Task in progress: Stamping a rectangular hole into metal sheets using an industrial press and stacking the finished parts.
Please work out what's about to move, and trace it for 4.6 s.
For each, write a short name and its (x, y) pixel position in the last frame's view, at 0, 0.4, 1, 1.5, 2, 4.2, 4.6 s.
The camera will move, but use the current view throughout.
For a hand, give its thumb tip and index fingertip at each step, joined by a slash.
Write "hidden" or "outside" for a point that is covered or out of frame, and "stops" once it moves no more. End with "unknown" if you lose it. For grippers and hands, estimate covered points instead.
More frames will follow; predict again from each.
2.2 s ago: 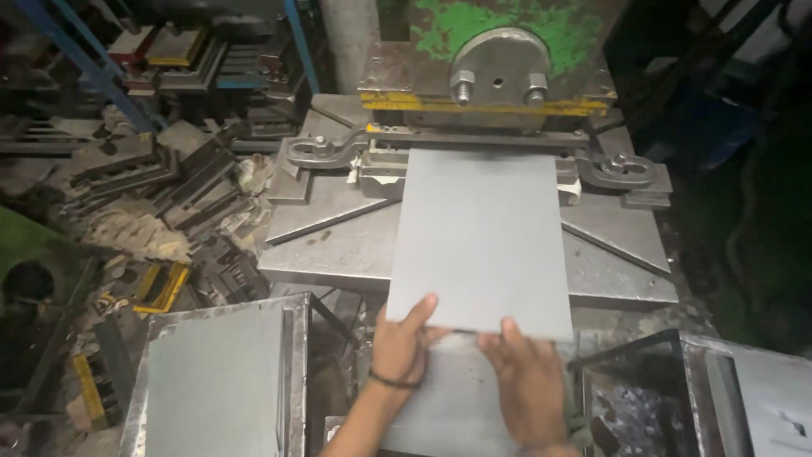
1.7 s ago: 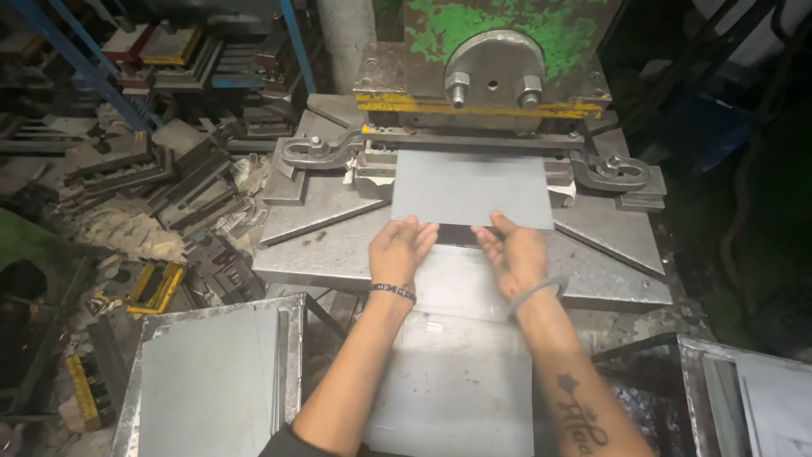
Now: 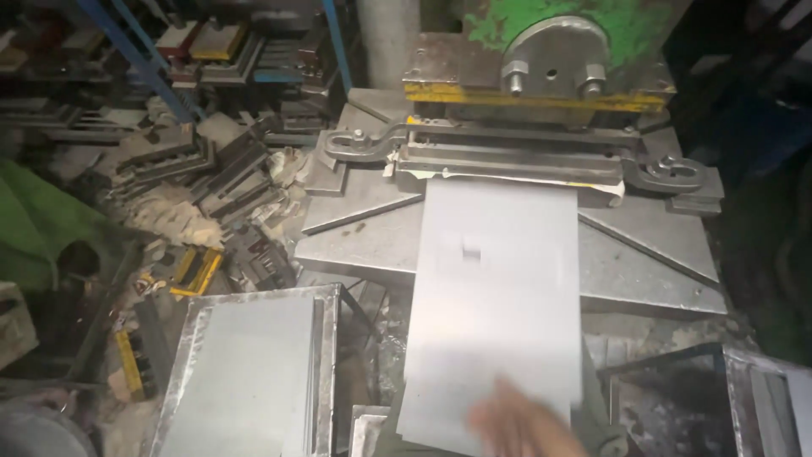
grey metal sheet: (496, 292) (482, 343) (482, 343) (482, 343) (482, 343) hidden hidden
grey metal sheet: hidden (171, 349) (447, 348) (503, 267) (524, 225) (526, 365) (526, 365)
grey metal sheet: hidden hidden (305, 384) (305, 384) (305, 384) (321, 286) (516, 228)
right hand: (505, 375)/(486, 398) (485, 387)/(470, 408) (560, 362)/(636, 306) (537, 388)/(538, 371) (511, 287)/(509, 285) (456, 433)/(443, 426) (537, 314)/(527, 312)

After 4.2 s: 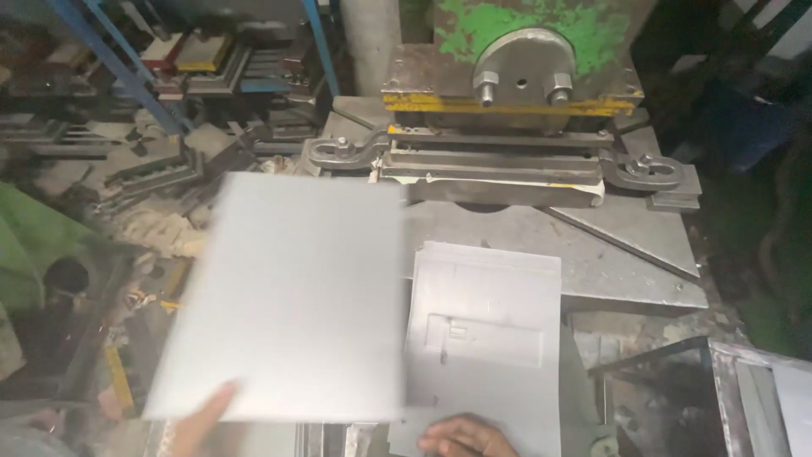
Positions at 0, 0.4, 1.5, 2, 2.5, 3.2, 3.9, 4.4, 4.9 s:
grey metal sheet: (294, 298) (481, 231) (477, 184) (475, 198) (476, 350) (476, 350) (476, 350) (476, 350) hidden
grey metal sheet: hidden (232, 380) (232, 380) (297, 327) (338, 293) (480, 182) (470, 182) (485, 180) (480, 352)
grey metal sheet: hidden hidden hidden hidden (224, 375) (224, 375) (224, 375) (276, 333) (316, 301)
left hand: (288, 414)/(292, 380) (443, 292)/(445, 283) unknown
right hand: (444, 437)/(431, 431) (515, 313)/(506, 311) (504, 214)/(503, 210) (488, 235)/(483, 232) (448, 439)/(435, 430) (504, 209)/(498, 210) (495, 210)/(488, 212) (495, 207)/(486, 209) (452, 424)/(438, 425)

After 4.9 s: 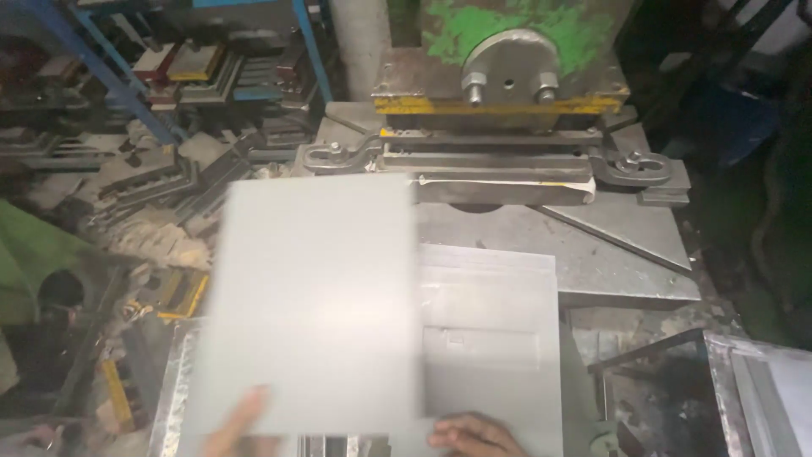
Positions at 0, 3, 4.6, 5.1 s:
grey metal sheet: (317, 305) (474, 352) stops
right hand: (455, 428)/(441, 429) (482, 384)/(469, 402) (500, 207)/(498, 206) (500, 209)/(494, 210)

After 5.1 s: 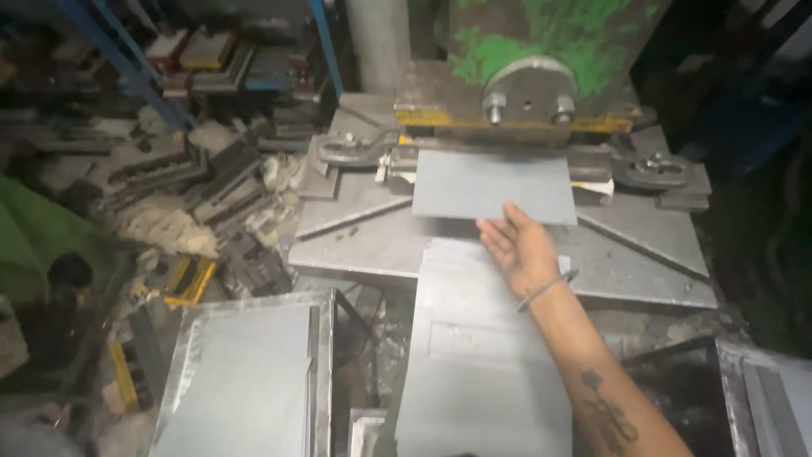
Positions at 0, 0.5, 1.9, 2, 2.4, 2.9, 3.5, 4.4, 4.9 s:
grey metal sheet: (492, 188) (476, 346) (475, 361) stops
grey metal sheet: (244, 387) hidden (513, 224) (536, 230) (496, 278) (502, 213) (486, 184) (482, 188) (482, 209)
grey metal sheet: hidden hidden (250, 369) (250, 369) (250, 369) (250, 369) (250, 369) (250, 369) (314, 330)
right hand: (510, 207)/(503, 208) (478, 403)/(464, 426) (549, 304)/(538, 294) (567, 345)/(541, 336) (539, 393)/(505, 377) (524, 269)/(515, 273) (510, 214)/(504, 214) (504, 217)/(498, 219) (500, 263)/(487, 279)

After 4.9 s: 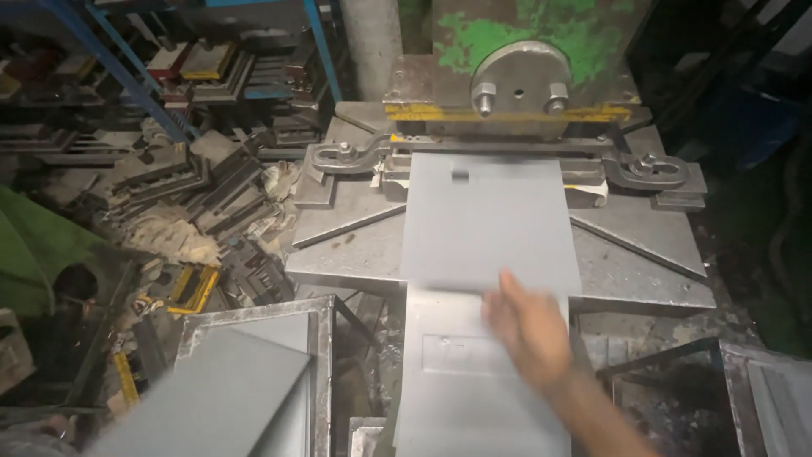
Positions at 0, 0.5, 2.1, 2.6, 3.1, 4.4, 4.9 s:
grey metal sheet: (488, 222) (503, 369) (503, 369) (503, 369) hidden hidden hidden
grey metal sheet: (311, 349) (363, 320) (496, 191) (493, 251) (501, 375) stops
grey metal sheet: (277, 330) (277, 330) hidden hidden (396, 293) (498, 196) (495, 197)
grey metal sheet: hidden hidden hidden (246, 382) (246, 382) (246, 382) (272, 341)
right hand: (509, 276)/(495, 292) (473, 439)/(458, 433) (516, 217)/(510, 220) (518, 347)/(485, 355) (460, 456)/(446, 430) (515, 219)/(510, 224) (509, 219)/(501, 221)

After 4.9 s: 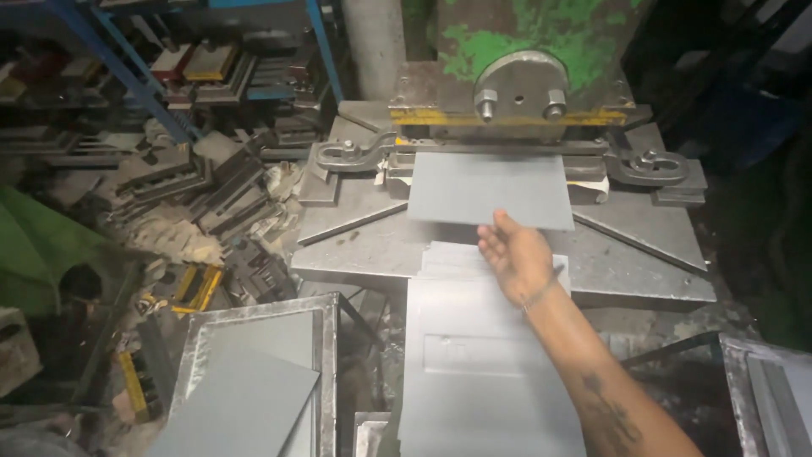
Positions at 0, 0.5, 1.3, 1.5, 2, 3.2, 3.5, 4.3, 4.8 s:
grey metal sheet: (490, 190) (489, 356) (489, 356) (489, 356) (489, 356) hidden hidden hidden hidden
grey metal sheet: (271, 335) (293, 299) (504, 181) (495, 180) (497, 184) (496, 357) stops
grey metal sheet: (269, 336) (269, 336) (269, 336) (269, 336) (269, 336) (323, 267) (502, 234) (505, 187) (505, 244)
right hand: (503, 212)/(496, 214) (471, 434)/(463, 434) (533, 215)/(527, 214) (522, 213)/(517, 214) (525, 214)/(517, 219) (456, 424)/(442, 416) (519, 333)/(518, 319) (515, 232)/(509, 237) (527, 342)/(522, 342)

